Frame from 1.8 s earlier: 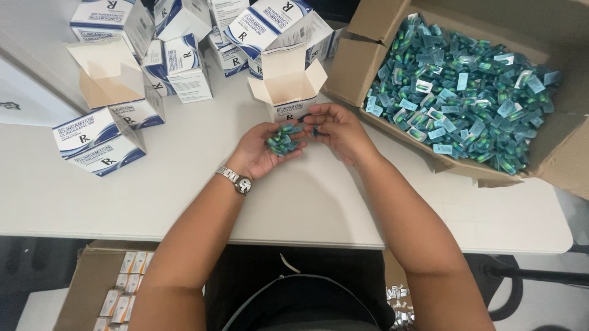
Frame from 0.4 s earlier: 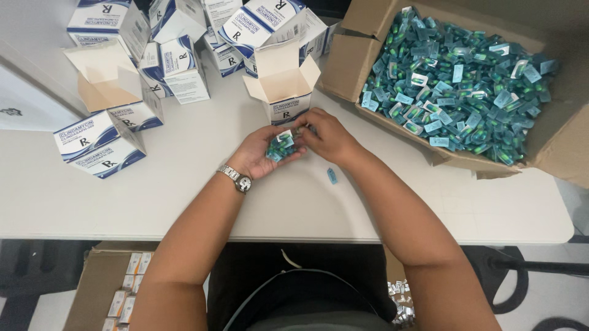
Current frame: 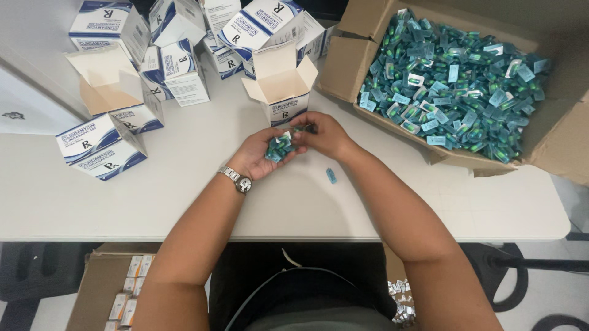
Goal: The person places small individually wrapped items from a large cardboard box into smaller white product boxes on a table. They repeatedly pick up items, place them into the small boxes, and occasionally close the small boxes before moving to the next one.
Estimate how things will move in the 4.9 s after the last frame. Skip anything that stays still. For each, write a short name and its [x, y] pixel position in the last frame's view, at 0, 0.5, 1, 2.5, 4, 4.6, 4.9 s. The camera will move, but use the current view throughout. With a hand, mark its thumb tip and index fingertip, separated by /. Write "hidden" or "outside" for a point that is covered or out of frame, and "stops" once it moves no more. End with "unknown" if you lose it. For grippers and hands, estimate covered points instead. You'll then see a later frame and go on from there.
handful of teal wrapped capsules: [279, 147] [269, 140] [272, 142] [273, 142] [275, 147] stops
single teal wrapped capsule: [331, 176] [331, 176] [319, 148] [306, 115] hidden hidden hidden
left hand: [281, 131]/[297, 132] [269, 121]/[289, 119] [271, 123]/[291, 122] [273, 126]/[294, 126] [267, 121]/[292, 124] [274, 127]/[291, 132] [273, 127]/[285, 135]
right hand: [297, 135]/[293, 126] [314, 138]/[325, 140] [319, 143]/[318, 143] [311, 115]/[312, 118] [288, 151]/[269, 131] [290, 149]/[277, 137] [293, 151]/[281, 136]

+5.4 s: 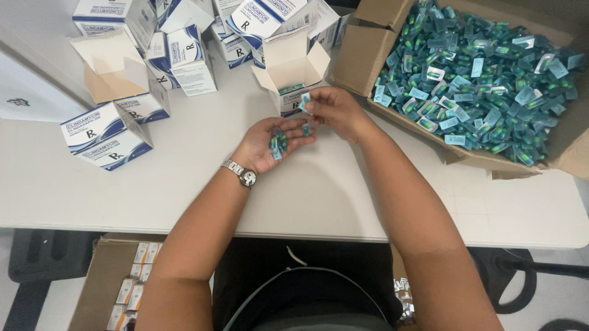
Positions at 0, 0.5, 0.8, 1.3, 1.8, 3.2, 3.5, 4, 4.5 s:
left hand: [281, 118]/[306, 124] [271, 111]/[297, 116] [272, 111]/[298, 115] [277, 113]/[292, 120] [275, 113]/[303, 121] [260, 107]/[307, 124] [259, 109]/[302, 124] [268, 121]/[283, 123] [326, 64]/[320, 61]
right hand: [308, 106]/[304, 102] [319, 86]/[318, 105] [296, 115]/[299, 112] [280, 135]/[283, 134] [311, 89]/[299, 100] [298, 159]/[285, 131] [292, 149]/[279, 131] [284, 144]/[273, 126] [392, 81]/[402, 55]

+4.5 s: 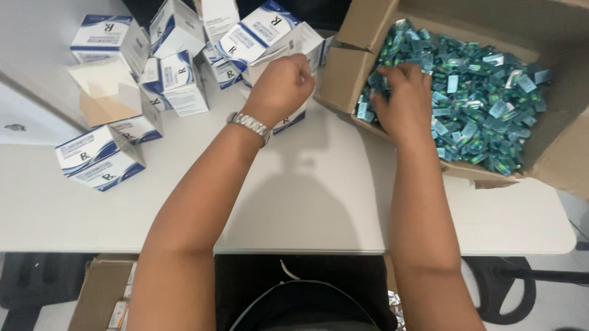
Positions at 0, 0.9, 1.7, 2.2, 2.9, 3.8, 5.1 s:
handful of teal wrapped capsules: hidden [396, 80] [309, 142] [304, 140] [290, 73] hidden hidden
handful of teal wrapped capsules: hidden hidden hidden [319, 113] [315, 116] [306, 125] [306, 141]
left hand: [310, 82]/[304, 80] [312, 111]/[312, 101] [295, 127]/[319, 132] [293, 127]/[315, 126] [287, 84]/[292, 75] [289, 119]/[311, 117] [296, 117]/[321, 122]
right hand: [373, 96]/[379, 73] [381, 81]/[395, 75] [314, 117]/[317, 112] [322, 107]/[326, 103] [319, 106]/[320, 107] [301, 130]/[296, 118] [376, 80]/[384, 73]

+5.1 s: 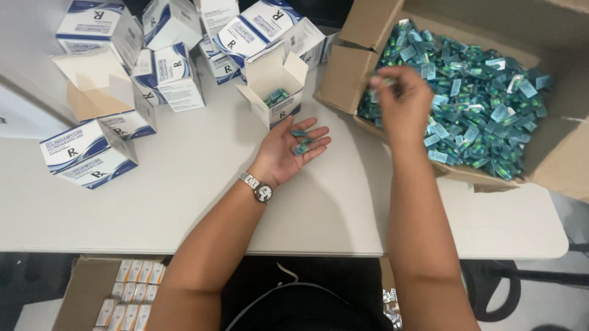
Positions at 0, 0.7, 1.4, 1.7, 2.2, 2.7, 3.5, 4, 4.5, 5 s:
open white and blue medicine box: [275, 92] [275, 92] [276, 92] [270, 115] [269, 104] [254, 110] stops
handful of teal wrapped capsules: [301, 142] [295, 140] [275, 107] hidden hidden hidden hidden hidden hidden hidden
handful of teal wrapped capsules: hidden hidden hidden hidden hidden hidden [400, 73] [303, 148] [302, 138] [301, 137]
left hand: [290, 117]/[315, 122] [281, 115]/[311, 118] [288, 107]/[286, 113] [282, 105]/[273, 103] [282, 112]/[282, 78] [339, 155]/[345, 141] [306, 120]/[329, 127] [295, 122]/[317, 127] [295, 119]/[320, 121] [295, 121]/[318, 121]
right hand: [373, 81]/[380, 73] [310, 124]/[308, 114] [293, 117]/[293, 108] [289, 142]/[288, 136] [296, 131]/[289, 117] [378, 117]/[388, 81] [393, 74]/[399, 59] [307, 143]/[300, 135] [354, 142]/[347, 133] [343, 147]/[345, 141]

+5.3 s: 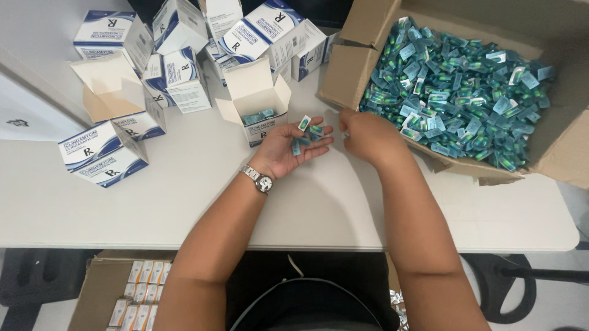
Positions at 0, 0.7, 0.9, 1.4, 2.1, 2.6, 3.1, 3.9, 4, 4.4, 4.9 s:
handful of teal wrapped capsules: [306, 134] [302, 137] [305, 137] [295, 126] [298, 124] [255, 72] hidden hidden hidden hidden hidden
handful of teal wrapped capsules: hidden hidden hidden hidden hidden hidden hidden hidden hidden [412, 88] [337, 117]
left hand: [302, 131]/[322, 120] [294, 115]/[317, 119] [290, 110]/[322, 118] [264, 100]/[307, 96] [265, 100]/[308, 99] [269, 67]/[271, 69] [276, 93]/[277, 93] [301, 123]/[317, 126] [294, 120]/[321, 125] [301, 122]/[329, 128] [297, 121]/[329, 131]
right hand: [353, 142]/[348, 129] [314, 143]/[316, 130] [335, 117]/[326, 110] [321, 131]/[321, 126] [308, 124]/[321, 116] [305, 118]/[298, 112] [295, 118]/[294, 113] [349, 116]/[341, 94] [383, 104]/[392, 64] [409, 100]/[407, 83] [335, 122]/[333, 111]

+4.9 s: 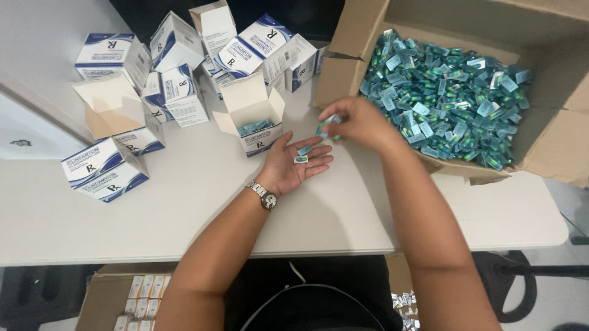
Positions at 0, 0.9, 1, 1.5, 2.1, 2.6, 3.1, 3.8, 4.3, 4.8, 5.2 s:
handful of teal wrapped capsules: [329, 126] [322, 131] [321, 131] [331, 126] [339, 123] [310, 137] [308, 139] [299, 150] [292, 132] [297, 143] [301, 151]
handful of teal wrapped capsules: hidden hidden hidden hidden hidden hidden hidden hidden [384, 100] [383, 93] [332, 119]
left hand: [291, 131]/[322, 140] [295, 138]/[313, 143] [296, 137]/[314, 143] [301, 141]/[316, 141] [300, 140]/[311, 134] [257, 120]/[266, 101] [254, 116]/[259, 77] [294, 141]/[303, 143] [291, 148]/[285, 124] [301, 146]/[296, 143] [298, 141]/[308, 143]
right hand: [327, 131]/[325, 121] [314, 136]/[308, 126] [312, 136]/[306, 126] [322, 130]/[314, 126] [320, 123]/[327, 124] [317, 122]/[307, 126] [314, 124]/[312, 128] [317, 122]/[315, 113] [382, 107]/[383, 93] [381, 95]/[386, 87] [332, 127]/[329, 114]

